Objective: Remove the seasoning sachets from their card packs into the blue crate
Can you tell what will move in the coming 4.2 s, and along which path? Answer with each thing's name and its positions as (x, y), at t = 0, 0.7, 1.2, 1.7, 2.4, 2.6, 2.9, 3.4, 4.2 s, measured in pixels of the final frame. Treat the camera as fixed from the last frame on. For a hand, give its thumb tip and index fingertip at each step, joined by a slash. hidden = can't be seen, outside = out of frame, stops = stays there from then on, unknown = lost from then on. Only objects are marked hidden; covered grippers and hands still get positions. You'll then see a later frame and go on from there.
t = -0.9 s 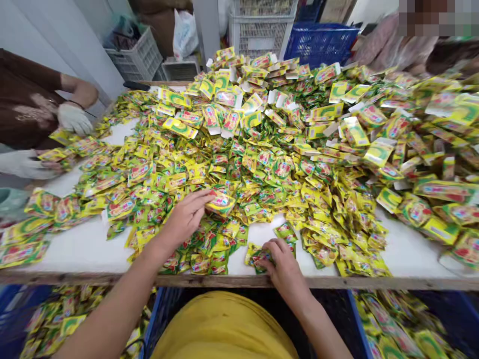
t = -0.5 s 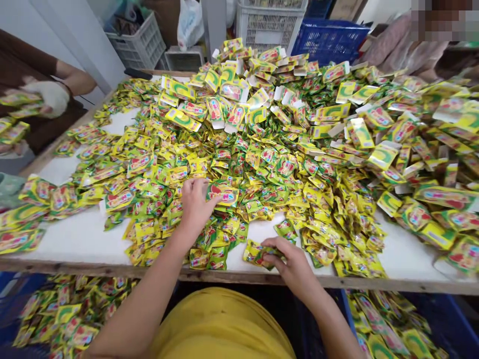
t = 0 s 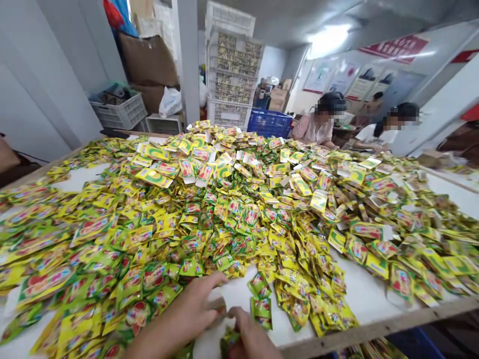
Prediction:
yellow and green card pack: (217, 307) (247, 312) (237, 330) (235, 336) (235, 336) (234, 338) (236, 335) (233, 327) (234, 334)
small stack of green and yellow sachets: (231, 344) (269, 301) (254, 310) (240, 317) (243, 310) (243, 307) (248, 317) hidden hidden
left hand: (212, 317)/(229, 290) (253, 343)/(247, 285) (249, 334)/(232, 335) (245, 332)/(237, 331) (243, 327)/(240, 331) (241, 325)/(240, 327) (245, 337)/(243, 332) (245, 340)/(246, 324) (232, 316)/(236, 306)
right hand: (243, 345)/(229, 321) (264, 307)/(266, 295) (252, 309)/(251, 298) (249, 315)/(239, 322) (245, 306)/(244, 312) (245, 312)/(243, 321) (250, 314)/(244, 308) (235, 337)/(236, 346) (239, 314)/(237, 310)

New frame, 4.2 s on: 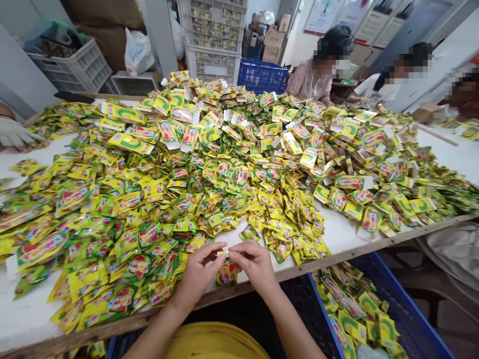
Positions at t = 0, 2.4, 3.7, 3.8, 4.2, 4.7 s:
yellow and green card pack: hidden (200, 233) (204, 280) (203, 283) (196, 287) (199, 279)
small stack of green and yellow sachets: hidden (252, 239) (208, 278) (207, 282) hidden hidden
left hand: (225, 255)/(229, 248) (199, 226)/(202, 212) (216, 291)/(219, 271) (214, 290)/(217, 272) (209, 288)/(215, 271) (195, 266)/(200, 260)
right hand: (231, 253)/(230, 251) (247, 239)/(247, 230) (219, 280)/(198, 288) (217, 278)/(199, 280) (200, 288)/(201, 290) (203, 268)/(198, 262)

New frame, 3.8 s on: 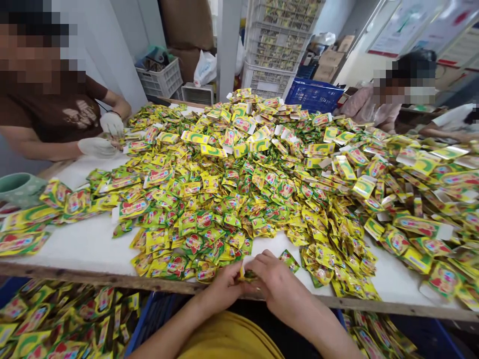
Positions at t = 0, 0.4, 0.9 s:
left hand: (258, 286)/(258, 272) (255, 283)/(256, 270) (242, 258)/(245, 255)
right hand: (262, 277)/(247, 272) (248, 280)/(246, 282) (253, 263)/(246, 256)

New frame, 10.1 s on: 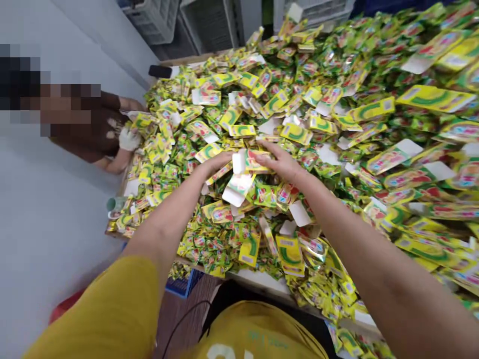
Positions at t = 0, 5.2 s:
bunch of open yellow card packs: (243, 175) (318, 247)
left hand: (237, 159)/(238, 162) (374, 219)/(372, 208)
right hand: (255, 159)/(256, 142) (406, 239)/(427, 214)

